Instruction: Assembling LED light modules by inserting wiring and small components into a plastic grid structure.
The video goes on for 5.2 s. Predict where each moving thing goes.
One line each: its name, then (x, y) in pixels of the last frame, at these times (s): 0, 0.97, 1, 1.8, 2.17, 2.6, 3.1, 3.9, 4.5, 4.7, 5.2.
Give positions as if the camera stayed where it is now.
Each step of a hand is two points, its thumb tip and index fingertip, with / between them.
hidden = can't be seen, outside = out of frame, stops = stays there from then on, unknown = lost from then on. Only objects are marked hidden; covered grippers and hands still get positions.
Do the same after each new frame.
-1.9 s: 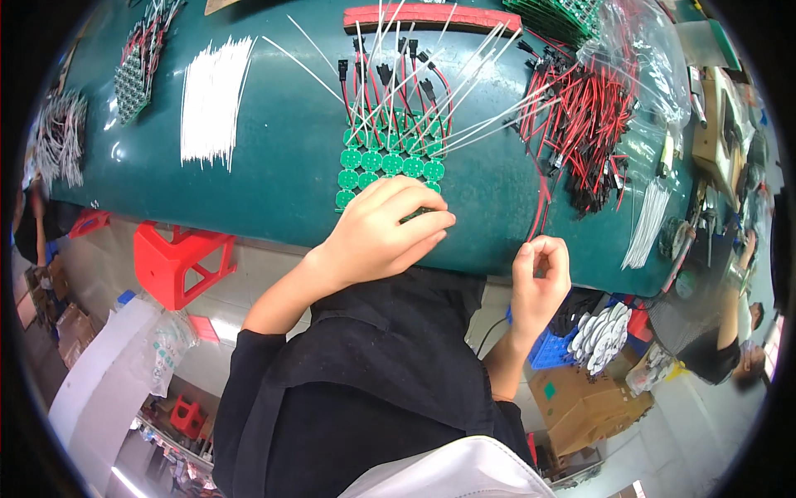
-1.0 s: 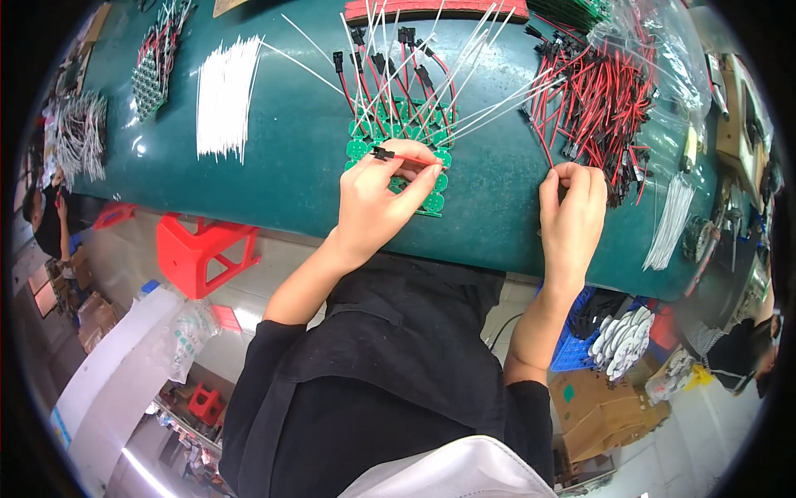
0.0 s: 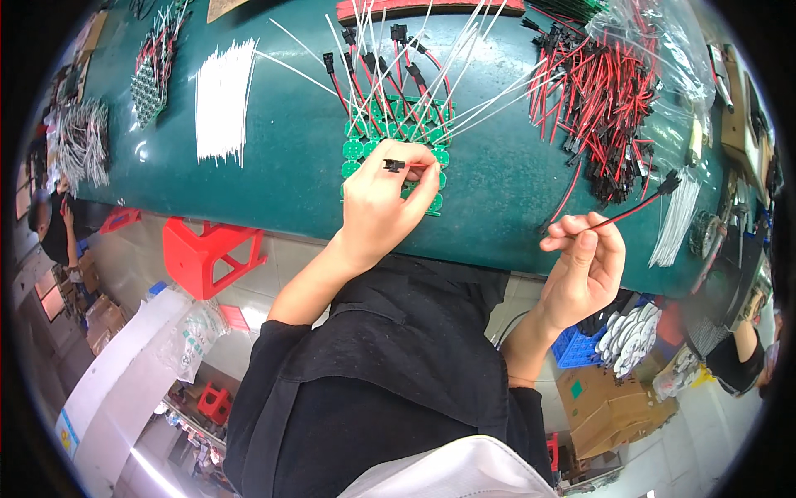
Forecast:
red and black connector wire: (412, 166) (423, 139) stops
red and black connector wire: (632, 209) (376, 157) (375, 158) (382, 163) (415, 130) stops
red and black connector wire: (567, 195) (567, 195) (567, 195) (559, 194) (485, 228) (371, 201) (345, 156) (366, 156) (372, 139) (363, 143) (363, 154)
red and black connector wire: hidden hidden hidden hidden hidden hidden (548, 153) (566, 168) (566, 167) (561, 169) (559, 174)
left hand: (432, 166)/(429, 164) (411, 170)/(406, 161) (410, 168)/(405, 158) (413, 164)/(407, 159) (420, 159)/(411, 146) (408, 191)/(414, 180) (388, 164)/(381, 157) (393, 161)/(389, 151) (401, 159)/(393, 151) (398, 159)/(390, 152) (396, 160)/(389, 159)
right hand: (589, 234)/(593, 212) (535, 196)/(551, 207) (548, 200)/(564, 213) (552, 207)/(559, 217) (489, 240)/(490, 250) (508, 165)/(518, 172) (543, 189)/(546, 194) (549, 199)/(551, 197) (546, 202)/(548, 200) (543, 203)/(543, 202) (539, 209)/(540, 207)

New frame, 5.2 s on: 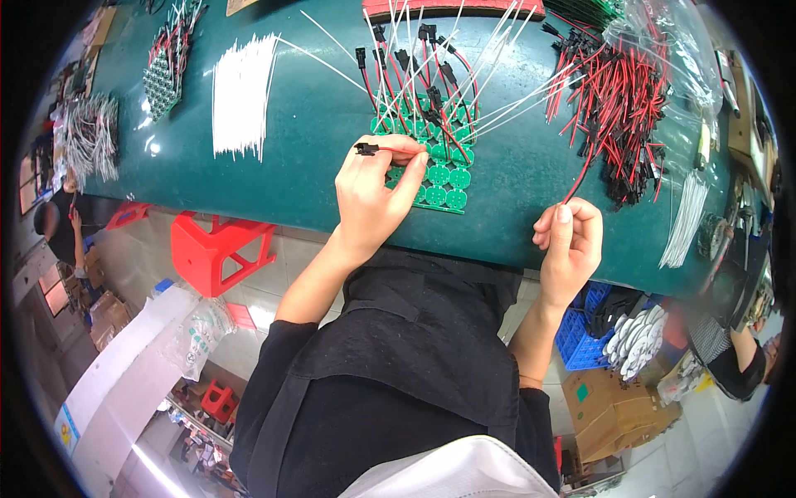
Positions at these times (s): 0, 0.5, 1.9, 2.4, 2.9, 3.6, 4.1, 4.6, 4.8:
red and black connector wire: (391, 149) (412, 124) (419, 131) stops
red and black connector wire: (581, 174) (579, 180) (357, 149) (368, 145) (390, 128) stops
red and black connector wire: hidden hidden hidden hidden (559, 174) (327, 146) (333, 146) (356, 139) (370, 113)
left hand: (420, 157)/(413, 156) (422, 151)/(410, 147) (395, 157)/(391, 145) (400, 156)/(391, 148) (407, 154)/(389, 139) (379, 160)/(371, 150) (375, 152)/(369, 145) (386, 153)/(376, 143) (389, 148)/(379, 139)
right hand: (559, 208)/(560, 206) (539, 217)/(548, 206) (561, 127)/(576, 132) (558, 119)/(580, 132) (552, 207)/(550, 211) (464, 197)/(470, 185) (485, 188)/(487, 183) stops

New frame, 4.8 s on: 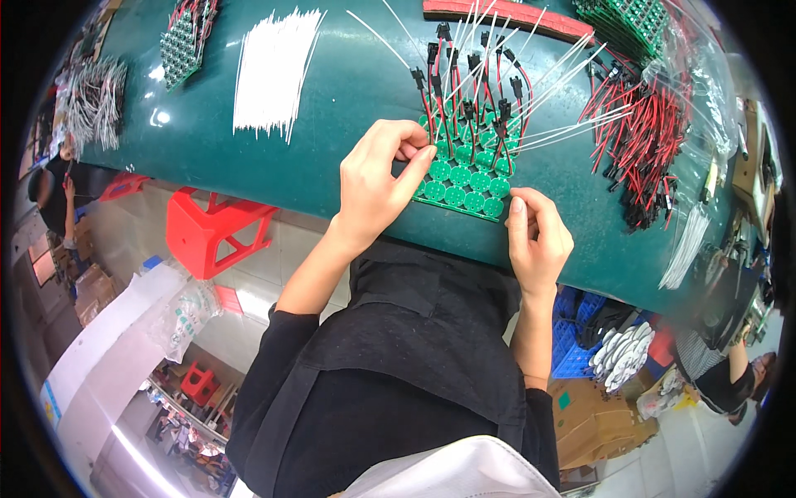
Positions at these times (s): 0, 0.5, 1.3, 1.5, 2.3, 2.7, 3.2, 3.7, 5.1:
left hand: (427, 148)/(420, 138) (444, 162)/(436, 148) (437, 157)/(437, 146) (437, 158)/(438, 147) (443, 157)/(438, 149) (445, 156)/(442, 146) (442, 155)/(440, 147) (436, 154)/(436, 148) (414, 140)/(410, 135)
right hand: (514, 200)/(517, 194) (483, 200)/(484, 185) (466, 127)/(484, 138) (464, 125)/(481, 135) (483, 138)/(488, 130) (482, 133)/(489, 124) (482, 136)/(489, 128) (606, 221)/(609, 218) outside

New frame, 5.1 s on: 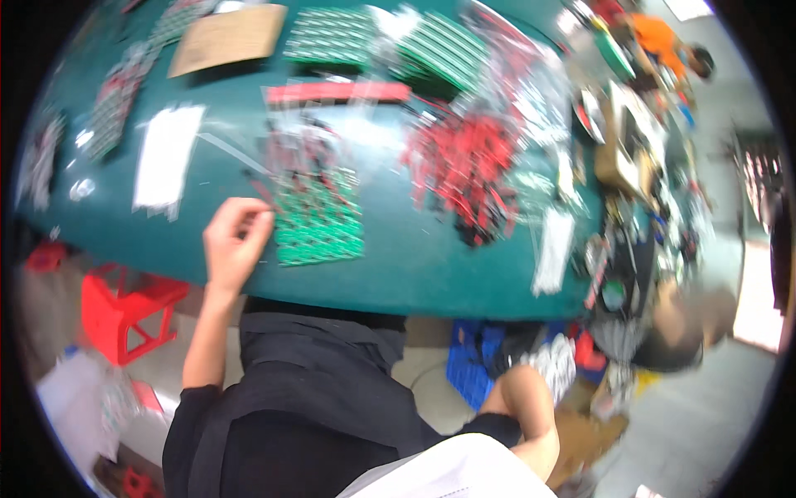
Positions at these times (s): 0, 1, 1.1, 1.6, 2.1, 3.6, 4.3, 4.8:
bunch of white wires: hidden hidden hidden (179, 157) (171, 175) (254, 239) (269, 234) (323, 191)
bunch of white wires: hidden hidden hidden hidden hidden (347, 238) (344, 238) (337, 223)
left hand: (266, 215)/(263, 211) (183, 164)/(168, 172) (187, 161)/(173, 170) (176, 164)/(173, 165) (169, 156)/(174, 164) (276, 241)/(271, 232) (279, 241)/(277, 228) (282, 238)/(280, 212)
right hand: outside (541, 195)/(551, 202) (551, 193)/(560, 199) (565, 208)/(572, 212) (580, 240)/(585, 241) (315, 236)/(319, 225) (309, 237)/(311, 225) (306, 236)/(309, 220)

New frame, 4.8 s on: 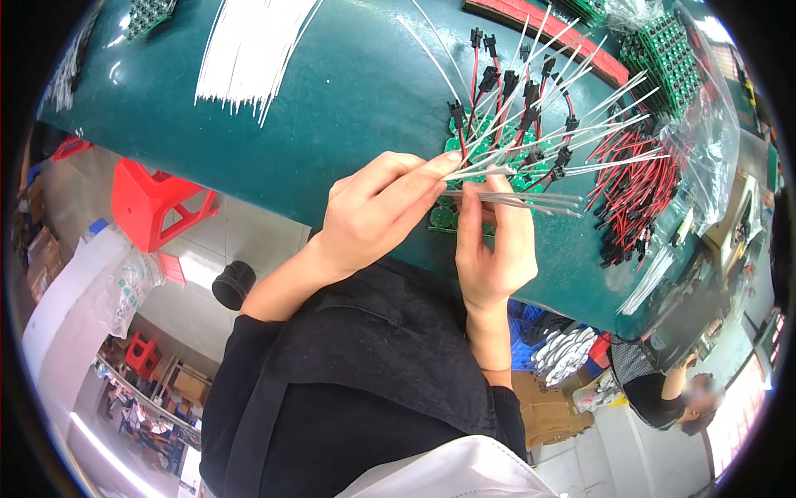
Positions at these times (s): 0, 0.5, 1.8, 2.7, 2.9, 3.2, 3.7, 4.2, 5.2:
bunch of white wires: (516, 152) (409, 190) (431, 204) (433, 201) (434, 200) (447, 209) (437, 203) (464, 192) (461, 203)
bunch of white wires: (516, 198) (544, 214) (553, 206) (571, 221) (568, 218) (566, 211) (570, 201) (573, 211) (586, 221)
left hand: (431, 183)/(450, 157) (448, 192)/(451, 181) (470, 194)/(469, 188) (474, 194)/(486, 168) (481, 204)/(491, 185) (486, 200)/(492, 192) (480, 196)/(487, 188) (490, 199)/(496, 179) (505, 198)/(509, 195)
right hand: (465, 192)/(483, 179) (501, 199)/(515, 189) (508, 195)/(526, 193) (527, 207)/(538, 210) (524, 205)/(535, 210) (519, 201)/(534, 207) (530, 208)/(549, 204) (531, 201)/(548, 206) (548, 208)/(566, 207)

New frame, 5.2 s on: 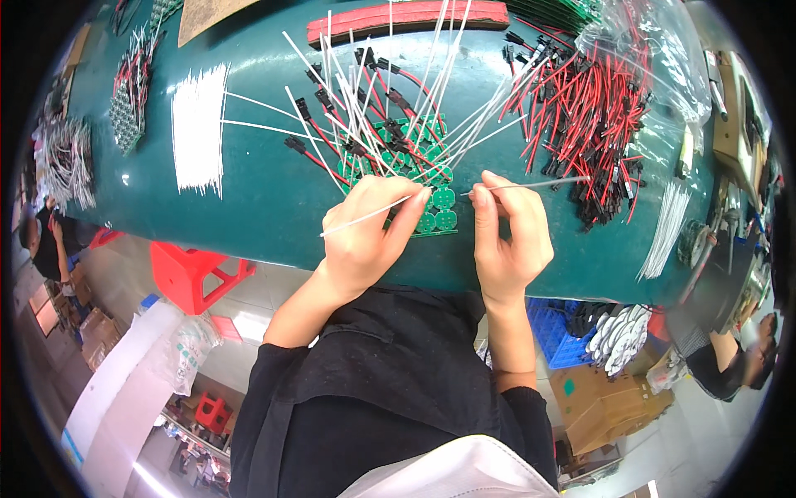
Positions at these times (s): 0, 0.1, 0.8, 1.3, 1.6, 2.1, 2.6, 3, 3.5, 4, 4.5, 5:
bunch of white wires: (371, 214) (371, 213) (394, 186) hidden hidden hidden hidden hidden hidden hidden hidden hidden
red and black connector wire: hidden hidden hidden hidden (537, 144) (440, 252) (380, 207) (386, 204) (388, 207) (388, 210) (410, 187) (423, 161)
red and black connector wire: hidden hidden hidden hidden hidden hidden hidden (550, 189) (573, 210) (569, 245) (550, 258) (383, 234)
left hand: (422, 194)/(416, 191) (422, 193)/(416, 190) (430, 187)/(411, 160) (438, 202)/(427, 193) (453, 242)/(463, 230) (448, 272)/(452, 254) (414, 211)/(413, 204) (416, 207)/(413, 198) (418, 205)/(413, 199) (420, 206)/(414, 202) (424, 204)/(412, 197) (421, 260)/(418, 240)
right hand: (476, 188)/(490, 180) (475, 188)/(489, 177) (612, 222)/(622, 211) (591, 212)/(597, 208) (543, 172)/(553, 182) (455, 265)/(466, 259) (530, 160)/(548, 168) (537, 222)/(546, 225) (566, 254)/(562, 248) (525, 269)/(529, 251) (499, 266)/(507, 262) (432, 259)/(439, 249)

